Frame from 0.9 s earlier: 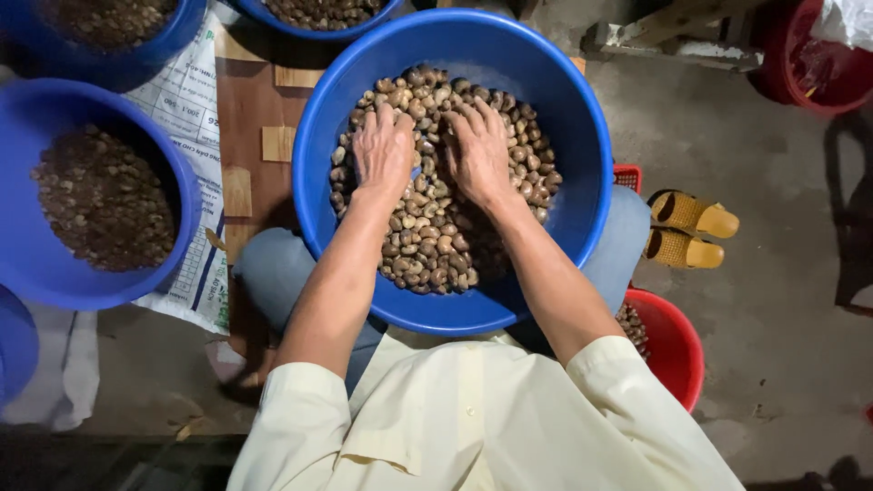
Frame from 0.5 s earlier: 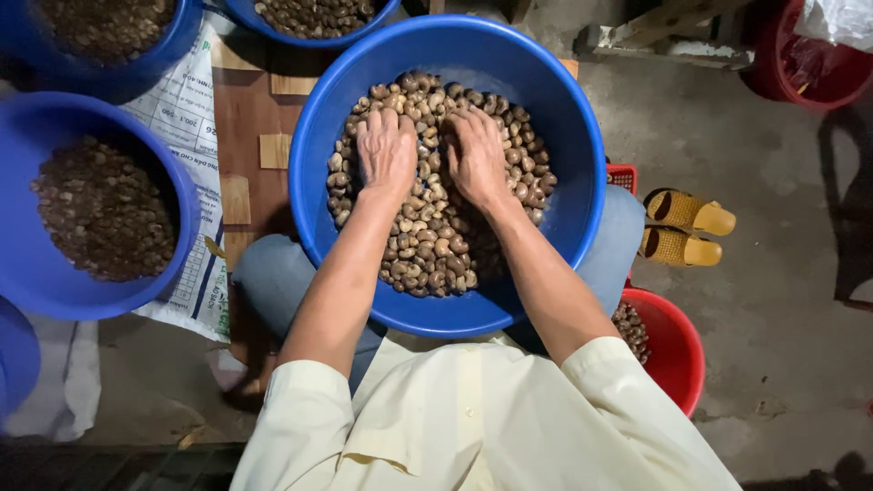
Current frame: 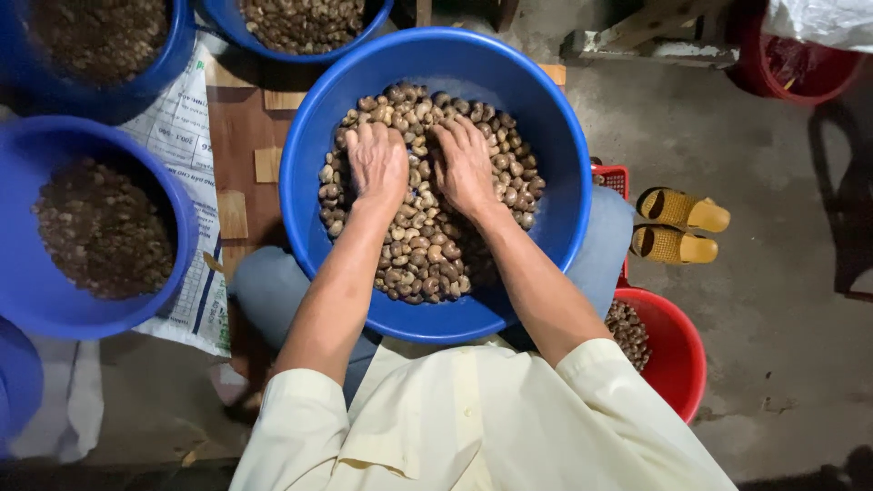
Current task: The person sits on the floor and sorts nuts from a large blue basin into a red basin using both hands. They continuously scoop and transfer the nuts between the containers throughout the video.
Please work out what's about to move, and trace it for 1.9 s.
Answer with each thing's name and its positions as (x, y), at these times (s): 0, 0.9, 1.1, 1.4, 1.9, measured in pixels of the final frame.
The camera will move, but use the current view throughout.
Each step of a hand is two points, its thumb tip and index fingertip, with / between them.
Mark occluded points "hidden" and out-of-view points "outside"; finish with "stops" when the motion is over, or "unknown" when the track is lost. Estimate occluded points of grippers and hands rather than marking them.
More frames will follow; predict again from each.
handful of brown nuts: hidden hidden hidden (392, 138) (369, 130)
left hand: (394, 136)/(392, 139) (404, 146)/(395, 145) (404, 146)/(396, 146) (411, 140)/(405, 135) (354, 99)/(375, 97)

